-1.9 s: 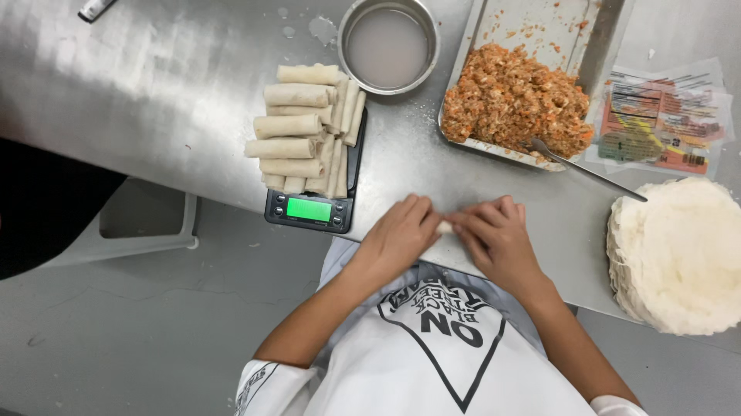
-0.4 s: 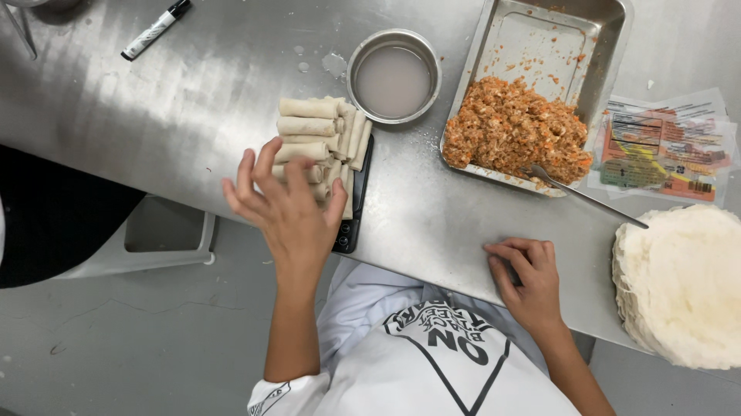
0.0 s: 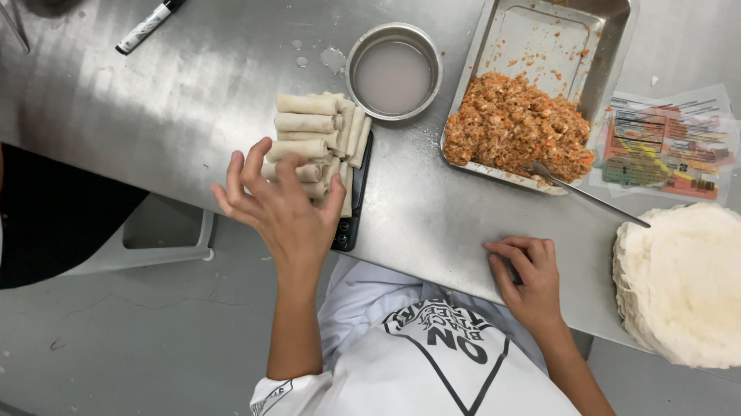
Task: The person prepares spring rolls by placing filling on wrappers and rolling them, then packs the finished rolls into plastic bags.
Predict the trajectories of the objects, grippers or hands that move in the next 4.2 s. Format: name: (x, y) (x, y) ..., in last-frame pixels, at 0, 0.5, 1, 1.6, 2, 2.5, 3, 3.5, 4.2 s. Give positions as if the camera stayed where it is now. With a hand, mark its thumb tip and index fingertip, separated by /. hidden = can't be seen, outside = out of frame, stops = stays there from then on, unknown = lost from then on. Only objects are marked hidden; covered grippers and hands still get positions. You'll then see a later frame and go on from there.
thin spring roll wrapper: hidden hidden hidden (677, 274) (535, 243) (477, 240) (449, 224) stops
layered round white wrappers: hidden hidden hidden (680, 276) (536, 243) (479, 240) (475, 243) (469, 225) (670, 285)
left hand: (331, 172)/(304, 167) (331, 163)/(336, 140) (342, 126)/(329, 124) (481, 281)/(476, 270) (471, 308)/(460, 218) (484, 287)/(490, 281) (478, 236)/(476, 220) (484, 258)/(484, 256) (413, 232)/(420, 201)
right hand: (492, 255)/(486, 246) (493, 255)/(488, 247) (496, 256)/(490, 249) (654, 268)/(651, 274) (523, 292)/(528, 269) (507, 296)/(532, 252) (517, 277)/(543, 231) (495, 275)/(543, 232) outside/(740, 273)

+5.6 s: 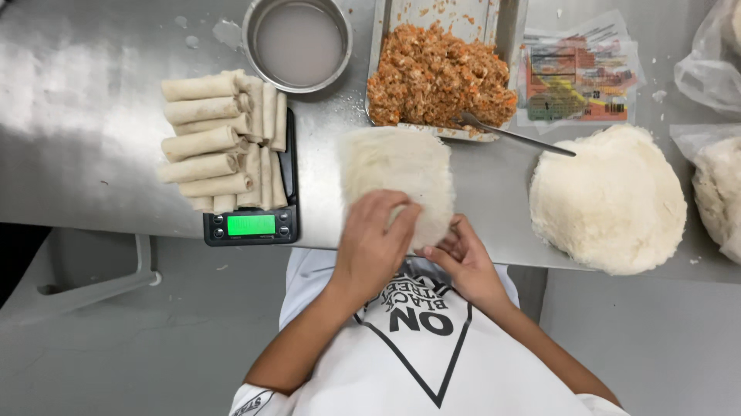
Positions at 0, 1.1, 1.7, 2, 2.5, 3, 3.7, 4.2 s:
thin spring roll wrapper: (397, 185) (392, 190) (396, 194) (399, 194) (401, 195) (397, 194) (402, 211) (409, 219)
left hand: (415, 214)/(417, 208) (428, 233)/(425, 214) (430, 230)/(433, 224) (435, 233)/(442, 220) (434, 235)/(440, 224) (423, 231)/(422, 234) (408, 225)/(429, 225) (406, 228)/(427, 229)
right hand: (425, 250)/(432, 222) (430, 240)/(433, 218) (438, 239)/(440, 226) (451, 242)/(458, 215) (448, 257)/(466, 216) (445, 249)/(458, 251) (455, 227)/(449, 228) (450, 232)/(449, 225)

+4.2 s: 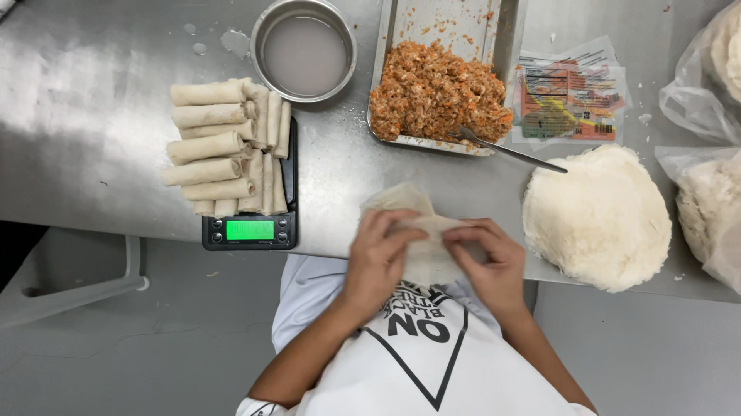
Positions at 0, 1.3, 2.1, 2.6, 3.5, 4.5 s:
thin spring roll wrapper: (408, 229) (384, 222) (400, 209) (401, 206) (402, 202) (401, 192)
thin spring roll wrapper: (433, 245) (525, 235) (573, 213) stops
metal fork: (511, 153) (511, 153) (518, 148) (506, 146) (516, 208) (505, 156)
left hand: (405, 238)/(426, 239) (355, 252)/(341, 175) (387, 263)/(410, 242) (400, 266)/(401, 261) (397, 246)/(393, 245) (386, 228)/(387, 223)
right hand: (447, 242)/(446, 236) (566, 253)/(585, 190) (537, 165)/(524, 154) (529, 158)/(513, 152) (516, 214)/(505, 201) (414, 232)/(402, 222)

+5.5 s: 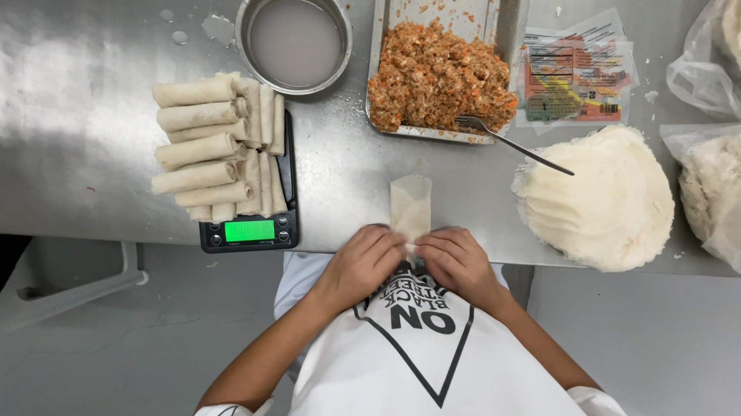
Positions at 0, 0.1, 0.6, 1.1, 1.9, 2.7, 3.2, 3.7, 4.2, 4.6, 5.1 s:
thin spring roll wrapper: (410, 211) (409, 212) (409, 206) (414, 202) (394, 219) (389, 235) (184, 131) stops
thin spring roll wrapper: (579, 199) (579, 199) (579, 199) (579, 199) (579, 199) (579, 199) (583, 196) (421, 228) (404, 195) (404, 184) (403, 188)
metal fork: (515, 146) (515, 146) (515, 146) (515, 146) (515, 146) (515, 146) (515, 146) (515, 146) (515, 146) (522, 132) (496, 127)
left hand: (409, 255)/(407, 251) (407, 244)/(399, 241) (410, 244)/(407, 235) (414, 215)/(415, 210) (390, 241)/(394, 228) (382, 237)/(379, 228) (171, 155)/(162, 120) (422, 222)/(421, 204) (350, 193)/(331, 160) (401, 245)/(403, 234) (407, 252)/(411, 240)
right hand: (421, 250)/(417, 251) (422, 245)/(418, 245) (421, 236)/(415, 231) (428, 209)/(428, 195) (400, 224)/(388, 196) (402, 235)/(398, 228) (532, 206)/(540, 195) (445, 248)/(451, 216) (471, 173)/(478, 148) (545, 133)/(534, 133) (505, 134)/(500, 123)

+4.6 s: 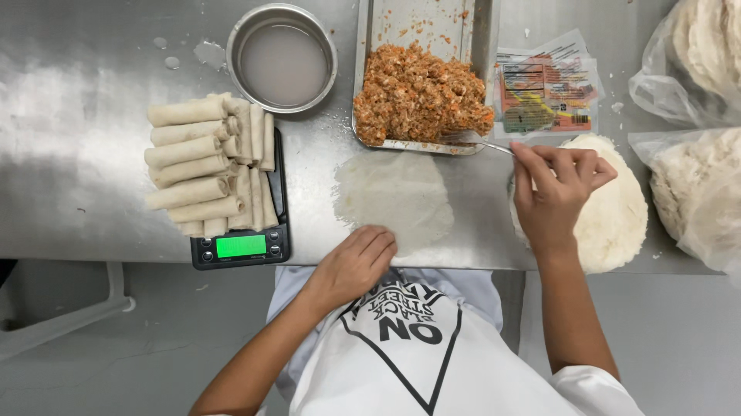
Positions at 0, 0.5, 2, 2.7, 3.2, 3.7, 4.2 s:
thin spring roll wrapper: (394, 199) (392, 202) (388, 194) (388, 210) (407, 212) (396, 225) (385, 223)
metal fork: (500, 147) (477, 143) (487, 153) stops
left hand: (393, 258)/(395, 247) (399, 264)/(402, 253) (393, 234)/(391, 224) (378, 249)/(365, 248) (388, 246)/(401, 235) (395, 272)/(398, 266) (390, 253)/(377, 250)
right hand: (521, 147)/(511, 148) (486, 149)/(480, 139) (400, 232)/(392, 220) (400, 249)/(390, 244) (434, 248)/(444, 263) (414, 259)/(419, 256) (399, 249)/(392, 249)

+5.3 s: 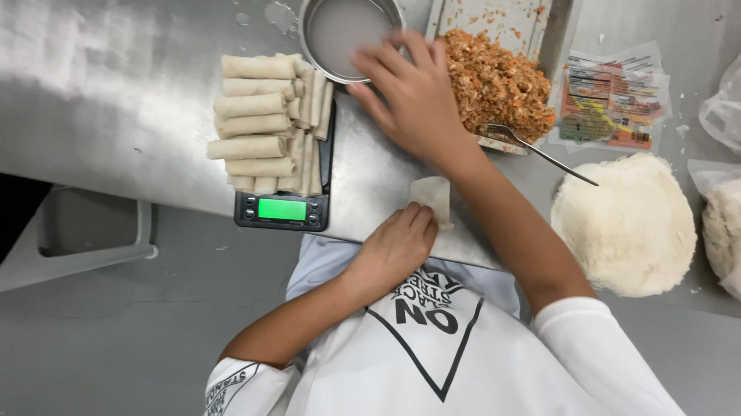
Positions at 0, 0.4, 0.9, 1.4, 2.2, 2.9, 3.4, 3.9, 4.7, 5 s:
thin spring roll wrapper: (431, 203) (425, 215) (429, 216) (432, 203) (426, 196) (249, 123) stops
printed plastic bag: (609, 104) (609, 104) (609, 104) (609, 104) (609, 104) (616, 94) (618, 95) (410, 189) (409, 170) (445, 187)
left hand: (422, 232)/(428, 227) (420, 235)/(423, 231) (423, 237)/(427, 228) (429, 208)/(429, 198) (425, 204)/(420, 191) (221, 143)/(235, 121) (454, 251)/(460, 234) (419, 207)/(408, 188) (446, 212)/(455, 186) (473, 263)/(520, 254)
right hand: (348, 87)/(354, 63) (419, 166)/(410, 147) (457, 206)/(450, 189) (446, 203)/(440, 194) (441, 204)/(432, 187) (638, 119)/(643, 95) (696, 100)/(690, 101) (451, 235)/(454, 207) (450, 230)/(434, 205) (455, 197)/(447, 148)

